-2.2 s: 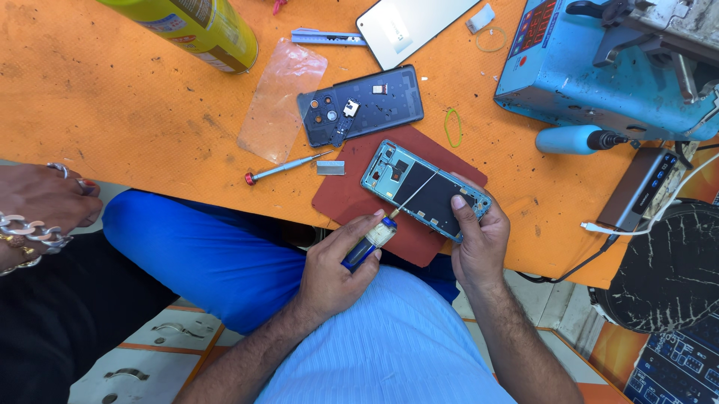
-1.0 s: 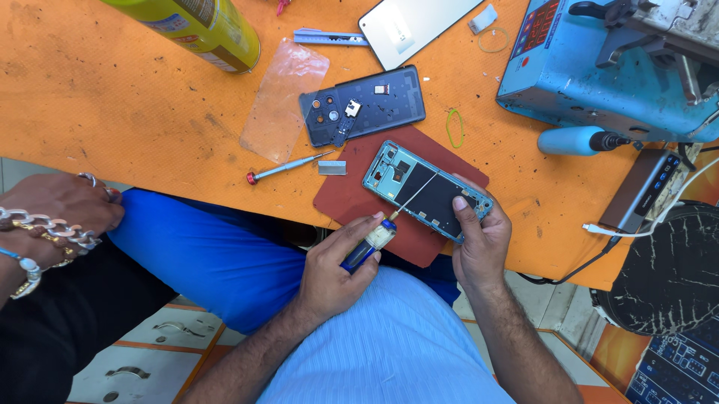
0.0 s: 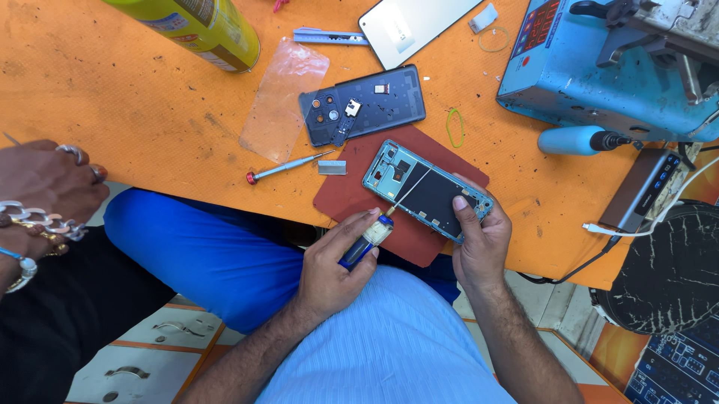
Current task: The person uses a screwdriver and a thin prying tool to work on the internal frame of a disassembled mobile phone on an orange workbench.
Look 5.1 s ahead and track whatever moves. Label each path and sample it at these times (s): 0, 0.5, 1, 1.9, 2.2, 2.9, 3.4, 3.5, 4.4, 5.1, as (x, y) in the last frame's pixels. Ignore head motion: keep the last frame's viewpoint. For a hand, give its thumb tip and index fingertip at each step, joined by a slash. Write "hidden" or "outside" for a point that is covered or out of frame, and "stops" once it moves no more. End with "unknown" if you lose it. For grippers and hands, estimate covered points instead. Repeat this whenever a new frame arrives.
left hand: (373, 254)/(374, 210) (372, 252)/(374, 209) (370, 250)/(370, 208) (371, 253)/(371, 209) (370, 251)/(370, 209) (369, 250)/(369, 207) (367, 248)/(365, 207) (366, 248)/(365, 207) stops

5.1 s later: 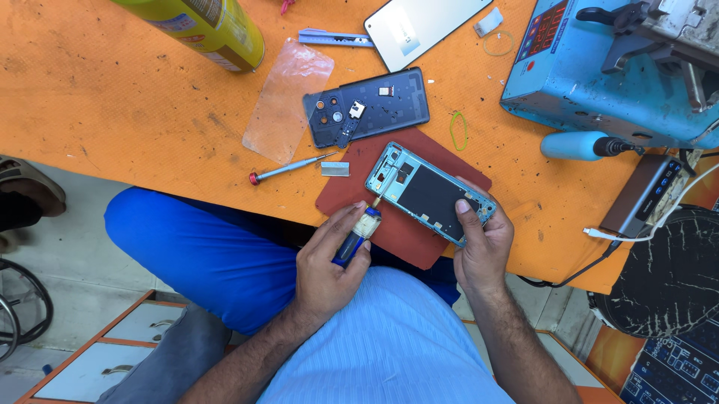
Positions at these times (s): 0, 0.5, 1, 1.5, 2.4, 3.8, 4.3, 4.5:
left hand: (364, 245)/(362, 205) (365, 244)/(364, 205) (364, 244)/(361, 205) (362, 246)/(360, 206) (362, 245)/(358, 205) (355, 238)/(351, 197) stops

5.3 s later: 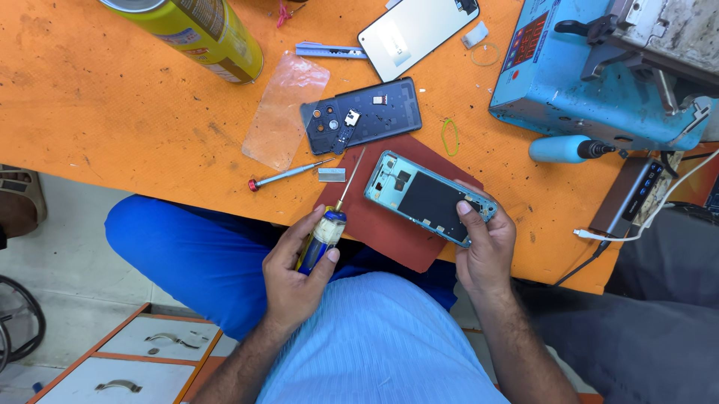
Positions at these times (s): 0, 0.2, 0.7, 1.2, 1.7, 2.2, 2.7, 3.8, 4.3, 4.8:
light blue phone frame: (431, 199) (429, 198) (442, 198) (411, 191) (404, 199) stops
blue and yellow handled screwdriver tool: (327, 232) (326, 238) (308, 236) (306, 244) (329, 301) (478, 289) (598, 146) (618, 125) (604, 139) (512, 239)
left hand: (335, 251)/(318, 211) (334, 256)/(317, 217) (315, 253)/(298, 214) (313, 261)/(301, 221) (330, 320)/(337, 280) (460, 315)/(501, 262) (550, 198)/(653, 128) (588, 171)/(664, 90) (575, 189)/(640, 111) (510, 280)/(542, 233)
right hand: (463, 205)/(460, 188) (461, 206)/(460, 187) (432, 235)/(424, 214) (349, 247)/(361, 217) (395, 271)/(392, 254) (583, 229)/(595, 225) (637, 236)/(648, 227) (607, 236)/(614, 227) (609, 241)/(618, 232) (601, 253)/(615, 239)

